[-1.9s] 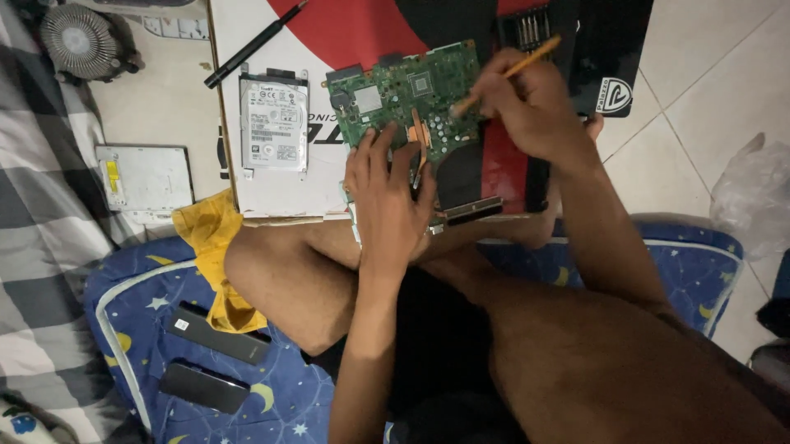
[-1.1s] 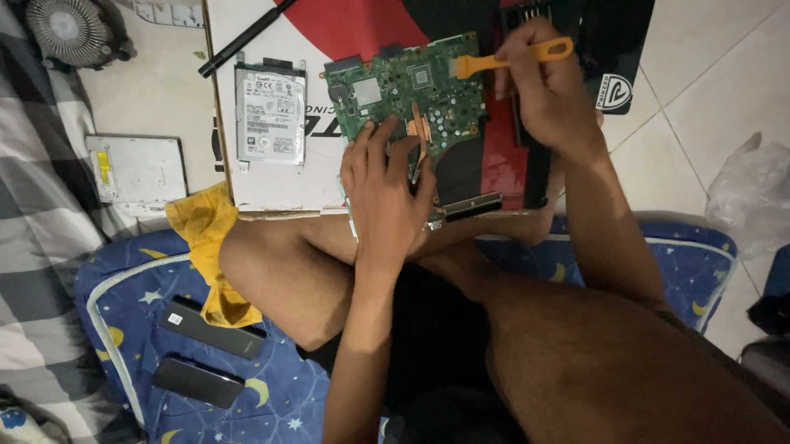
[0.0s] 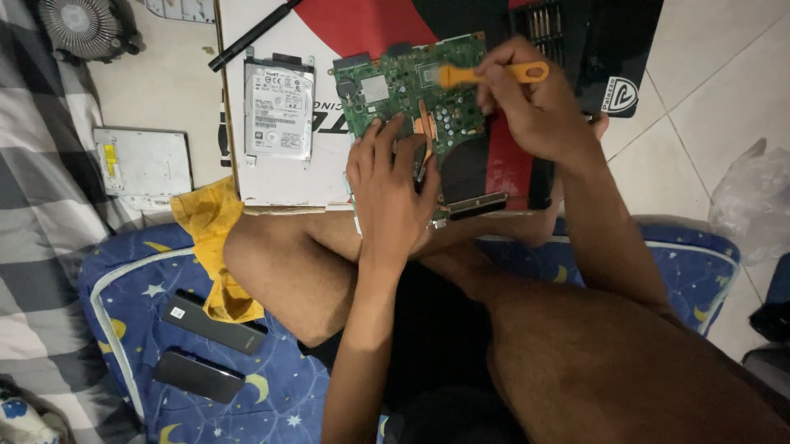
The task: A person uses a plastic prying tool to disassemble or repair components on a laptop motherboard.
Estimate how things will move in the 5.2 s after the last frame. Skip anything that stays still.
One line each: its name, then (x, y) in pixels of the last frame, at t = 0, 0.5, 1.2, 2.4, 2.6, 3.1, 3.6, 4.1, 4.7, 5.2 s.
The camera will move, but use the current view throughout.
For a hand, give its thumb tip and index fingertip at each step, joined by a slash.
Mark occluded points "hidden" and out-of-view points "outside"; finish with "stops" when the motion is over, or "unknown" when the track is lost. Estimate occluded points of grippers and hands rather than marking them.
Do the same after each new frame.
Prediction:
green laptop motherboard: (411, 113) (411, 114) (416, 128) (377, 100) (415, 144) (411, 150) (427, 134) (421, 123) (422, 117) (412, 124)
small orange plastic brush: (491, 75) (488, 74) (543, 126) (589, 69) (562, 97) (626, 30) (614, 38) (465, 112) (450, 124) (434, 110)
left hand: (431, 158)/(425, 141) (432, 158)/(423, 141) (424, 230)/(411, 169) (295, 248)/(336, 193) (317, 264)/(353, 215) (364, 320)/(371, 257) (426, 225)/(445, 209) (411, 215)/(420, 195) (412, 226)/(420, 191) (382, 172)/(371, 164)
right hand: (490, 70)/(477, 79) (490, 71)/(475, 76) (540, 95)/(535, 135) (630, 78)/(592, 48) (553, 94)/(530, 108) (603, 45)/(611, 38) (605, 47)/(591, 26) (460, 114)/(452, 103) (435, 129)/(432, 118) (416, 123)/(412, 120)

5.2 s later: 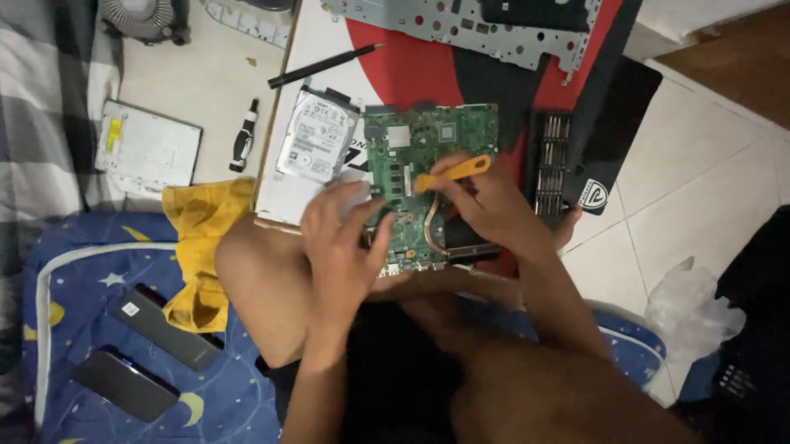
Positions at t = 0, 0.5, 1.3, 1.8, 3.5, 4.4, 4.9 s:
small orange plastic brush: (452, 174) (444, 189) (422, 202) (429, 176) (446, 177) (535, 436) outside
left hand: (392, 215)/(384, 206) (352, 224)/(349, 223) (278, 368)/(287, 365) (287, 373)/(269, 350) (446, 315)/(432, 304) (362, 274)/(368, 270) (407, 283)/(406, 286)
right hand: (433, 181)/(429, 177) (420, 204)/(418, 192) (402, 208)/(404, 213) (415, 172)/(413, 177) (427, 201)/(427, 209) outside/(503, 433) outside

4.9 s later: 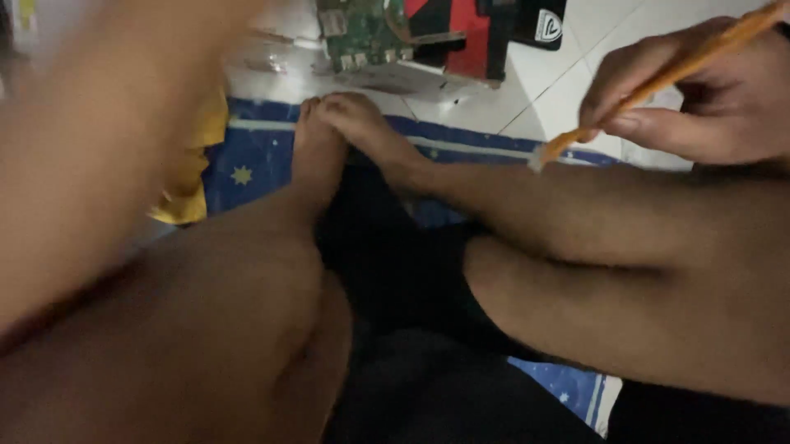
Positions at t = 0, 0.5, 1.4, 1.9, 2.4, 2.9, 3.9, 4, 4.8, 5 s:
green laptop motherboard: (370, 19) (370, 19) (370, 19) outside outside outside outside outside outside outside
small orange plastic brush: (660, 81) outside outside outside outside outside outside (402, 5) outside outside
left hand: (390, 77)/(390, 83) (427, 174)/(371, 198) (345, 45)/(321, 14) (355, 60)/outside (356, 56)/outside (352, 61)/outside (353, 54)/outside (350, 60)/outside (351, 78)/(325, 12) (349, 74)/(323, 11)
right hand: (613, 117)/(589, 118) (676, 67)/(646, 52) outside outside outside outside outside/(396, 4) outside/(390, 13) outside outside

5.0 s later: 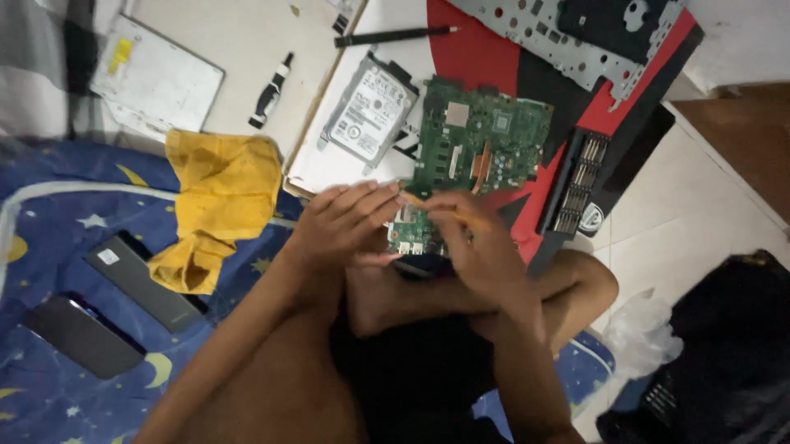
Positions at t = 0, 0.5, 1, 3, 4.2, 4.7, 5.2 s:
green laptop motherboard: (472, 163) (474, 148) (458, 166) (447, 170) (471, 181) (470, 175) (469, 175)
small orange plastic brush: (444, 211) (448, 164) (481, 126) (433, 203) (535, 188) (521, 183) (522, 185)
left hand: (401, 262)/(402, 200) (399, 263)/(400, 207) (399, 262)/(400, 208) (421, 173)/(397, 149) (457, 166)/(463, 149) (453, 170)/(458, 154) (456, 173)/(461, 161)
right hand: (433, 208)/(423, 204) (442, 158)/(425, 166) (475, 119)/(452, 127) (418, 237)/(417, 231) (554, 180)/(517, 178) (541, 176)/(500, 183) (538, 174)/(501, 181)

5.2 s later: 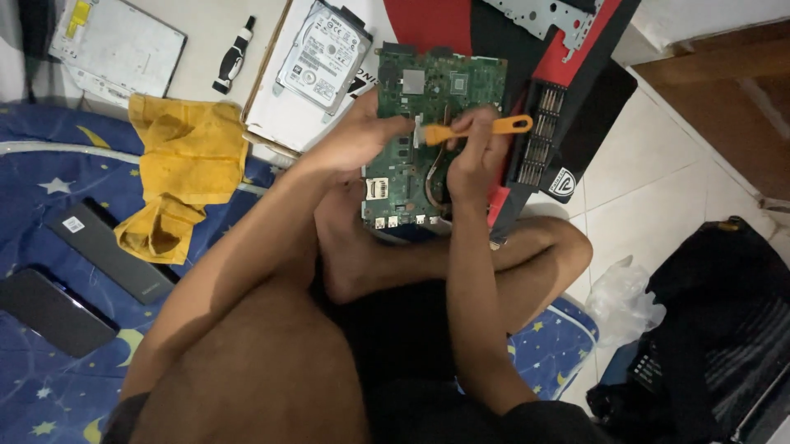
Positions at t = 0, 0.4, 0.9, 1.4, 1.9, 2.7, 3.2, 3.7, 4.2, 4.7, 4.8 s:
left hand: (411, 118)/(415, 107) (408, 122)/(415, 108) (417, 117)/(426, 103) (418, 123)/(426, 114) (418, 121)/(425, 112) (420, 116)/(428, 101) (423, 116)/(429, 100) (419, 116)/(426, 102) (418, 118)/(424, 102) (424, 116)/(429, 92) (418, 115)/(425, 92)

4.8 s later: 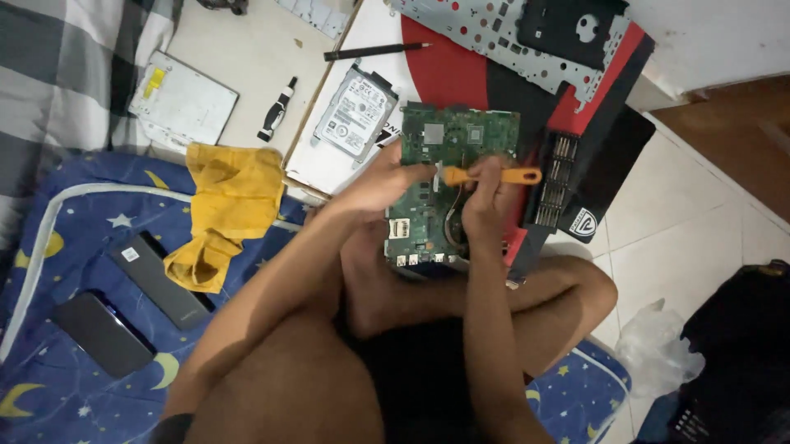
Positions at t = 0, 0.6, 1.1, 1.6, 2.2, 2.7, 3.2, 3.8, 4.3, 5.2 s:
small orange plastic brush: (490, 176) (493, 175) (489, 183) (457, 215) (450, 210) (452, 211) (454, 210) (458, 207) (483, 197) (450, 191)
left hand: (440, 165)/(446, 145) (419, 154)/(424, 145) (417, 155)/(411, 141) (417, 156)/(419, 145) (421, 155)/(427, 153) (414, 158)/(421, 150) (419, 155)/(427, 146) (425, 150)/(431, 143) (426, 148)/(426, 140) (428, 152)/(434, 140)
right hand: (496, 159)/(470, 177) (499, 157)/(465, 171) (498, 159)/(465, 175) (443, 204)/(418, 210) (437, 202)/(419, 223) (438, 202)/(418, 216) (443, 203)/(418, 211) (448, 204)/(422, 211) (477, 188)/(459, 187) (436, 188)/(422, 187)

